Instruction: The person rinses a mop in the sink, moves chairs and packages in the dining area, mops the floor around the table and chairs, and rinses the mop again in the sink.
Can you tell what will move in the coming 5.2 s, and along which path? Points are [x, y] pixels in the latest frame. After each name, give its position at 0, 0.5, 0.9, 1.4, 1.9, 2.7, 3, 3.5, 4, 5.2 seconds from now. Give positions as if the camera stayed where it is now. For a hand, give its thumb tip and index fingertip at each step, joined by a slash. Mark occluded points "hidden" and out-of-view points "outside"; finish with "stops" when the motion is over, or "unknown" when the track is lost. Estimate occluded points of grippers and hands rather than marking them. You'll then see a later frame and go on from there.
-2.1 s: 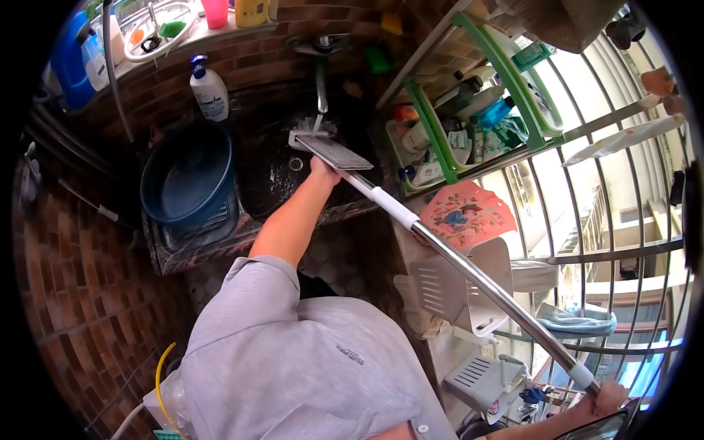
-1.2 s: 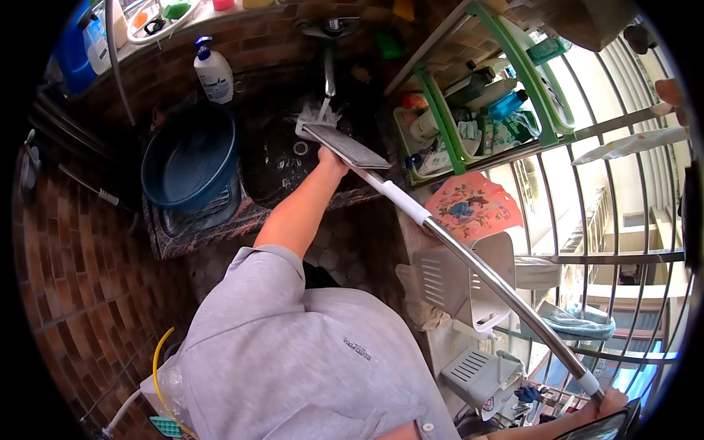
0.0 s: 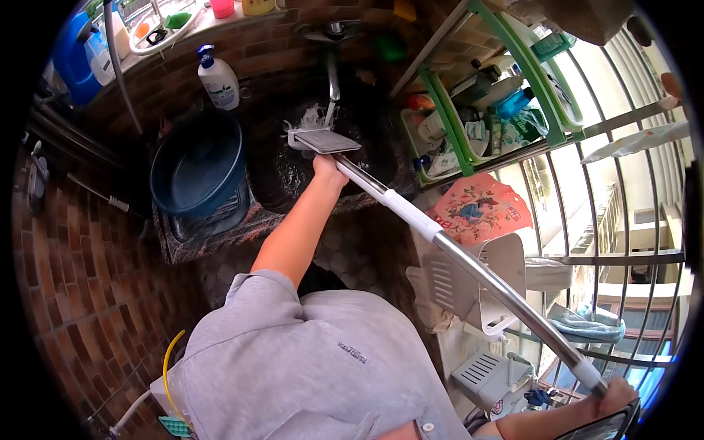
flat mop with steel and white handle: [433, 233] [425, 234] [424, 212] [452, 255] [454, 271] [473, 299] [472, 332] [451, 333] [436, 309] [448, 435]
chrome faucet handle: [334, 29] [334, 29] [334, 29] [334, 29] [334, 29] [334, 29] [334, 29] [334, 29] [334, 29] [348, 19]
left hand: [324, 138]/[334, 137] [323, 142]/[337, 139] [330, 127]/[340, 127] [337, 144]/[353, 148] [330, 146]/[342, 151] [340, 166]/[360, 173] [364, 186]/[374, 204] [380, 198]/[374, 216] [374, 204]/[373, 214] [359, 29]/[350, 6]

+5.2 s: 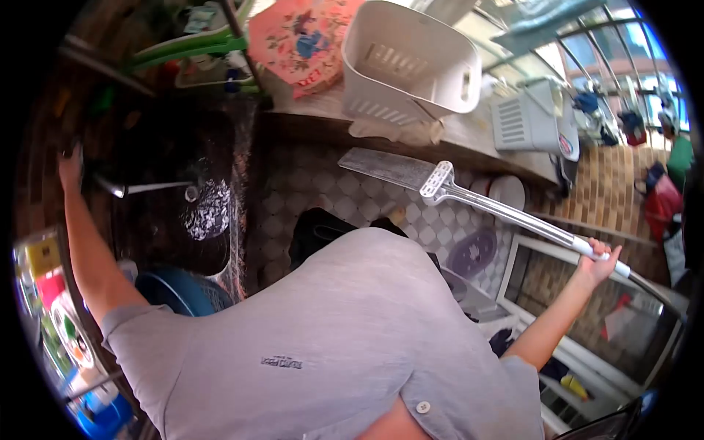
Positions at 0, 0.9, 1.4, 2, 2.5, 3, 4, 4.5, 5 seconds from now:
flat mop with steel and white handle: [550, 232] [580, 316] [568, 350] [562, 372] [548, 399] [538, 417] [553, 405] [560, 397] [572, 380]
left hand: [77, 142]/[60, 148] [521, 203]/[516, 200] [564, 259]/[561, 257] [562, 301]/[561, 299] [547, 303]/[547, 300] [540, 361]/[539, 358] [541, 361]/[538, 363] [557, 350]/[553, 349] [560, 354]/[558, 353]
right hand: [620, 245]/[607, 254] [590, 325]/[584, 324] [569, 359]/[566, 356] [562, 376]/[561, 373] [548, 404]/[547, 401] [536, 422]/[536, 420] [555, 408]/[554, 408] [563, 401]/[561, 400] [576, 380]/[574, 381]

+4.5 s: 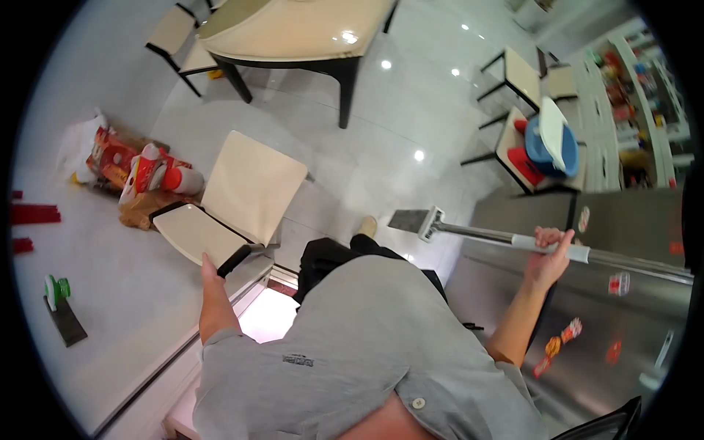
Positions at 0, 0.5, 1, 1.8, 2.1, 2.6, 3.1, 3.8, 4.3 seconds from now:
flat mop with steel and white handle: [530, 243] [500, 98] [487, 53] [460, 62] [435, 56] [473, 60] [468, 49] [349, 35] [201, 35]
cream chair with black frame: [233, 207] [242, 188] [255, 149] [243, 171] [244, 155] [276, 163] [352, 232] [366, 277] [236, 135]
left hand: [203, 251]/[213, 252] [221, 235]/[227, 236] [232, 184]/[231, 188] [223, 224]/[225, 228] [238, 179]/[242, 183] [281, 196]/[279, 199] [390, 298]/[387, 300] [424, 322]/[422, 327] [192, 226]/[199, 228]
right hand: [573, 232]/[553, 244] [518, 70]/[514, 87] [504, 32]/[502, 45] [463, 35]/[467, 49] [435, 25]/[443, 41] [470, 37]/[475, 50] [462, 31]/[469, 41] [346, 24]/[353, 28] [197, 27]/[204, 30]

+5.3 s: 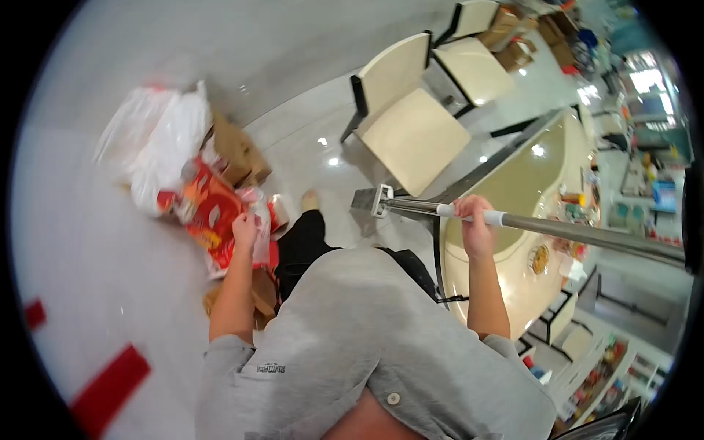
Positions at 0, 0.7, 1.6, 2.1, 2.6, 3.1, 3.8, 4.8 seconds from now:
flat mop with steel and white handle: [456, 211] [465, 189] [407, 211] [416, 104] [363, 76] [363, 92] [440, 81] [363, 71]
cream chair with black frame: [407, 119] [410, 111] [374, 75] stops
left hand: [255, 211]/[260, 218] [367, 60]/[357, 61] [347, 29]/[346, 31] [397, 51]/[411, 46] [353, 38]/[354, 44] [345, 54]/[342, 62] [456, 37]/[451, 40] [353, 21]/[353, 32]
right hand: [478, 196]/[470, 214] [472, 185]/[460, 196] [426, 222]/[414, 221] [412, 102]/[414, 105] [327, 163]/[330, 172] [260, 230]/[254, 235] [239, 212]/[233, 215] [252, 227]/[246, 230]

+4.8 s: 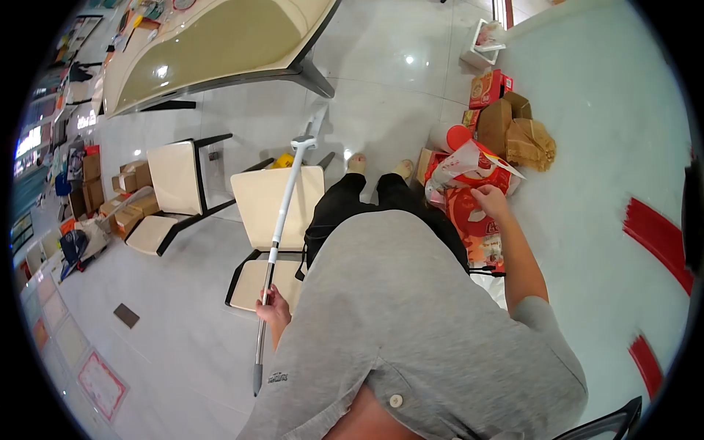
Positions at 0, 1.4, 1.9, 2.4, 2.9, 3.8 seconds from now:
flat mop with steel and white handle: [275, 244] [291, 160] stops
orange-red rice bag: [476, 229] [491, 235] [502, 238] [531, 267] [493, 392] [505, 332]
red and white rice bag: [471, 170] [471, 170] [471, 170] [471, 170] [471, 170] [487, 183]
left hand: [257, 299]/[262, 290] [312, 164]/[312, 167] [490, 260]/[502, 236] [547, 272]/[547, 269] [500, 246]/[501, 239] [486, 184]/[496, 172]
right hand: [473, 192]/[478, 194] [517, 284]/[517, 291] [468, 269]/[466, 273] [524, 285]/[528, 288] [497, 433]/[496, 436] [489, 215]/[498, 221]

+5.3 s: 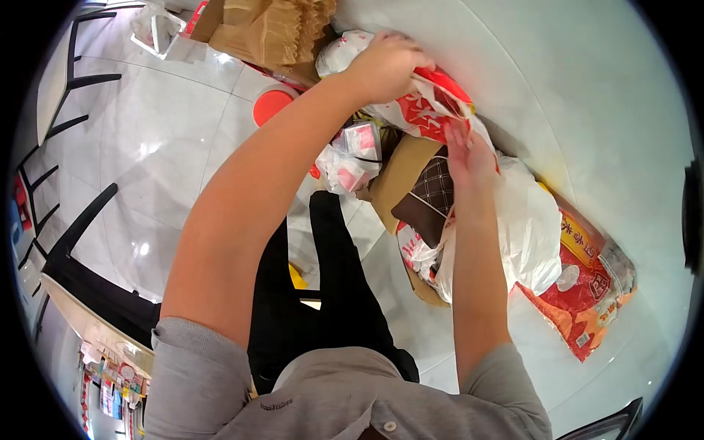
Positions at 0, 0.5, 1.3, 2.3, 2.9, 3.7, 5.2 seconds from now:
white foam box with lid and plastic bag: [157, 30] [157, 30] [157, 30] [157, 30] [163, 33] [180, 159] [284, 200]
left hand: [420, 78]/[431, 62] [246, 183]/[241, 179] [255, 279]/[255, 276] [81, 300]/[72, 306] [77, 296]/[74, 301] [82, 299]/[78, 305] [260, 266]/[259, 261]
right hand: [480, 127]/[468, 117] [360, 168]/[371, 159] [343, 168]/[352, 144] [172, 110]/[184, 109] [176, 39]/[179, 42] [244, 153]/[241, 149] [315, 197]/[314, 163]

